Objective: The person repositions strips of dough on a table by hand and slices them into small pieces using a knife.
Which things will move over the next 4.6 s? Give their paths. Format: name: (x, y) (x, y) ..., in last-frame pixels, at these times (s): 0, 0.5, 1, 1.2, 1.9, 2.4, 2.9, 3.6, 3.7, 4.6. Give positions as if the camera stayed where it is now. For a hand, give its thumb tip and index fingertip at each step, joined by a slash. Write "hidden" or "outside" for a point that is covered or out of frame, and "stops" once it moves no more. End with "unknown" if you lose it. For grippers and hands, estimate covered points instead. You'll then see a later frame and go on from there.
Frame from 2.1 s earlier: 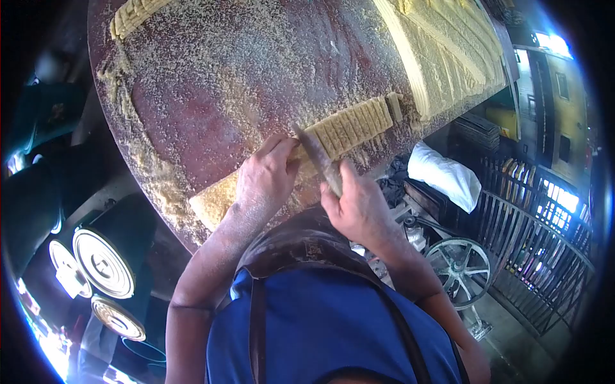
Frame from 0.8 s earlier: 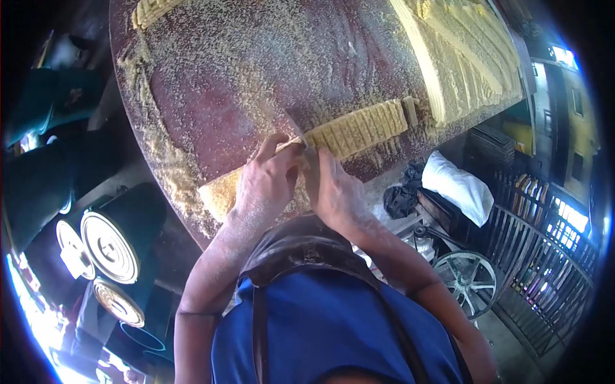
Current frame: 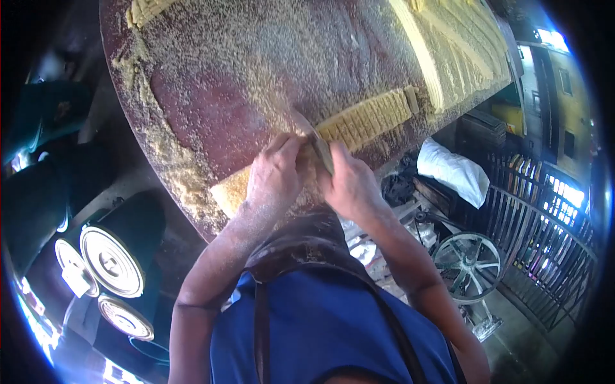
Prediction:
broad-bladed metal knife: (315, 141) (297, 142) (308, 167) (298, 147) (294, 159) (281, 158) (266, 156) (270, 195) (274, 201) (260, 198)
long layered dough strip: (313, 146) (308, 146) (307, 147) (308, 147) (306, 148) (300, 151) (296, 153) (293, 162) stops
left hand: (300, 160)/(303, 141) (292, 163)/(294, 148) (283, 169)/(286, 148) (286, 171)/(286, 150) (271, 176)/(270, 154) (264, 179)/(266, 160) (259, 187)/(261, 170) (251, 197)/(249, 171) (252, 196)/(248, 170) (242, 197)/(240, 175)
right hand: (321, 167)/(329, 149) (304, 176)/(315, 161) (311, 197)/(323, 184) (304, 179)/(316, 168) (298, 194)/(314, 180) (282, 187)/(295, 176) (275, 193)/(287, 181) (277, 228)/(291, 197) (279, 235)/(293, 206) (266, 229)/(280, 213)

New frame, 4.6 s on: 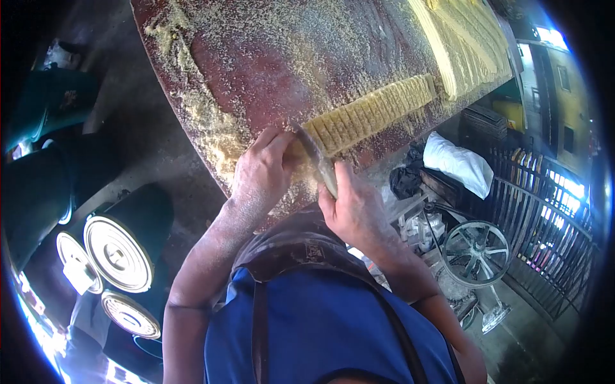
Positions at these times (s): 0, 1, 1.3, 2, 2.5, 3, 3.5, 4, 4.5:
broad-bladed metal knife: (316, 156) (289, 145) (305, 152) (299, 154) (278, 159) (286, 180) (273, 148) (278, 175) (300, 148)
left hand: (290, 160)/(290, 137) (280, 166)/(281, 148) (277, 168)/(273, 147) (268, 172)/(268, 150) (260, 173)/(261, 153) (255, 172)/(256, 156) (256, 171)/(255, 157) (249, 172)/(248, 160) (245, 179)/(247, 162)
right hand: (321, 188)/(335, 171) (291, 177)/(302, 163) (303, 189)/(320, 174) (295, 191)/(311, 178) (273, 184)/(286, 170) (281, 214)/(297, 199) (269, 184)/(286, 170) (269, 205)/(286, 193) (298, 170)/(309, 158)

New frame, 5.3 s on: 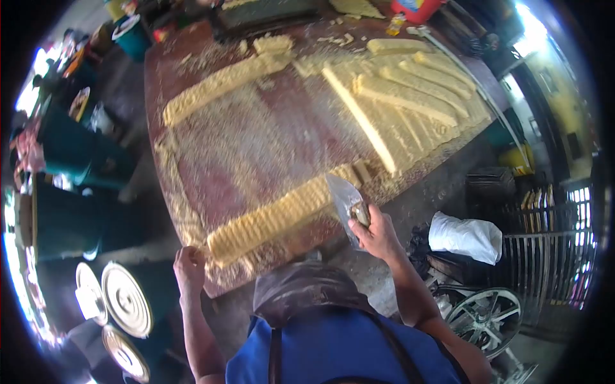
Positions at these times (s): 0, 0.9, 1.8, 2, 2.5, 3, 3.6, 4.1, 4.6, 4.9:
broad-bladed metal knife: (348, 205) (401, 123) (399, 125) (399, 125) (399, 125) (399, 125) (399, 125) (408, 136) stops
long layered dough strip: (286, 213) (286, 213) (278, 210) (276, 200) (226, 105) (230, 97) stops
left hand: (197, 254)/(196, 250) (339, 72)/(334, 61) (256, 252)/(213, 237) (250, 235)/(210, 219) (206, 128)/(172, 119) (210, 184)/(190, 165) (280, 186)/(256, 166) (375, 128)/(371, 112) (390, 95)/(376, 79) (387, 101)/(376, 89)
right hand: (352, 219)/(362, 212) (415, 131)/(412, 118) (324, 216)/(336, 174) (316, 202)/(330, 163) (257, 98)/(266, 70) (303, 140)/(309, 113) (358, 156)/(362, 136) (421, 148)/(417, 137) (444, 112)/(444, 105) (443, 117)/(442, 107)

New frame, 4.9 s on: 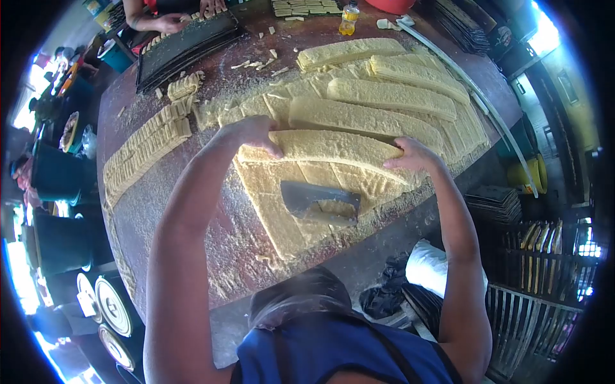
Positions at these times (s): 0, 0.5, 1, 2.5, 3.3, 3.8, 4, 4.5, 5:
broad-bladed metal knife: (321, 203) (321, 203) (321, 203) (314, 202) (270, 232) (247, 242) (254, 244) (320, 222) (281, 247)
long layered dough strip: (329, 149) (276, 171) (186, 275) (189, 289) (171, 276) (174, 274) (175, 281) (185, 289) (185, 289)
left hand: (277, 160)/(276, 136) (237, 198)/(237, 177) (157, 295)/(153, 273) (239, 274)/(229, 243) (230, 256)/(228, 243) (231, 256)/(230, 251) (233, 254)/(231, 246) (244, 233)/(242, 231) (222, 157)/(206, 132)
right hand: (385, 167)/(394, 144) (339, 157)/(336, 145) (214, 262)/(222, 240) (298, 225)/(293, 204) (258, 254)/(268, 238) (241, 263)/(247, 252) (249, 257)/(256, 249) (320, 245)/(332, 237) (279, 276)/(287, 264)

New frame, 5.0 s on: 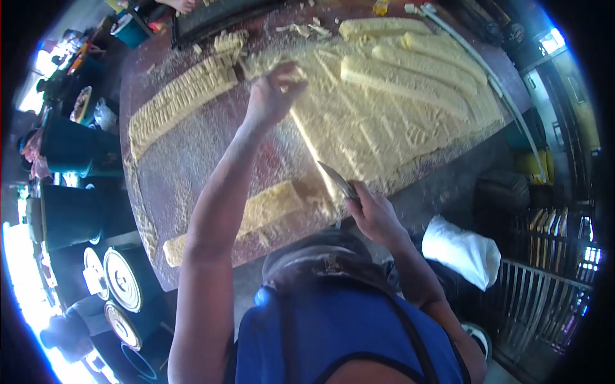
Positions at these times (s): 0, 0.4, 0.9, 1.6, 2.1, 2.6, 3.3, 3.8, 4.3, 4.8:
broad-bladed metal knife: (339, 182) (285, 192) (274, 180) (267, 181) (261, 187) (258, 199) (247, 190) (241, 207) (244, 198) (234, 205)
long layered dough strip: (240, 219) (215, 210) (217, 207) (213, 207) (214, 207) (210, 208) (205, 212) (200, 212) stops
left hand: (303, 80)/(283, 62) (277, 197)/(277, 186) (274, 198)/(275, 190) (268, 199)/(268, 192) (262, 203)/(264, 195) (256, 204)/(256, 196) (248, 209)/(250, 200) (242, 211)/(243, 201) stops
right hand: (347, 202)/(353, 191) (295, 212)/(305, 199) (287, 203)/(292, 192) (277, 204)/(286, 194) (273, 211)/(280, 203) (264, 221)/(274, 214) (261, 215)/(267, 204) (251, 230)/(263, 221) (256, 221)/(262, 201) (247, 228)/(252, 212)

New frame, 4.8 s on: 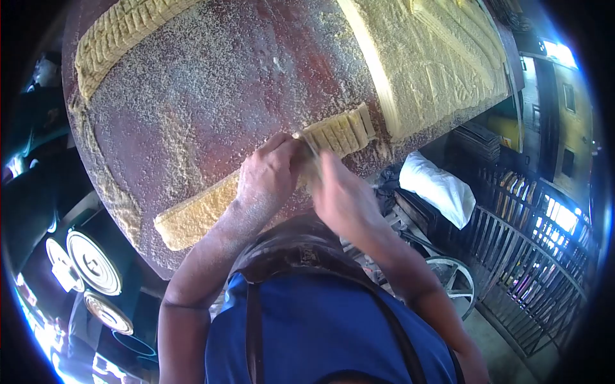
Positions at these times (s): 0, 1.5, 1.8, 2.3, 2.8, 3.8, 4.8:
broad-bladed metal knife: (311, 152) (296, 177) (273, 149) (275, 167) (277, 194) (261, 202) (251, 217)
long layered dough strip: (261, 179) (253, 185) (251, 183) (247, 186) (244, 188) (240, 191) (235, 193)
left hand: (296, 159)/(300, 146) (269, 175)/(268, 157) (267, 176)/(268, 161) (260, 178)/(262, 163) (254, 186)/(254, 173) (240, 197)/(238, 179) (229, 201)/(228, 187)
right hand: (318, 183)/(322, 159) (302, 205)/(316, 189) (283, 179)/(292, 165) (278, 199)/(289, 184) (284, 225)/(294, 209) (265, 229)/(277, 208) (255, 250)/(267, 221)

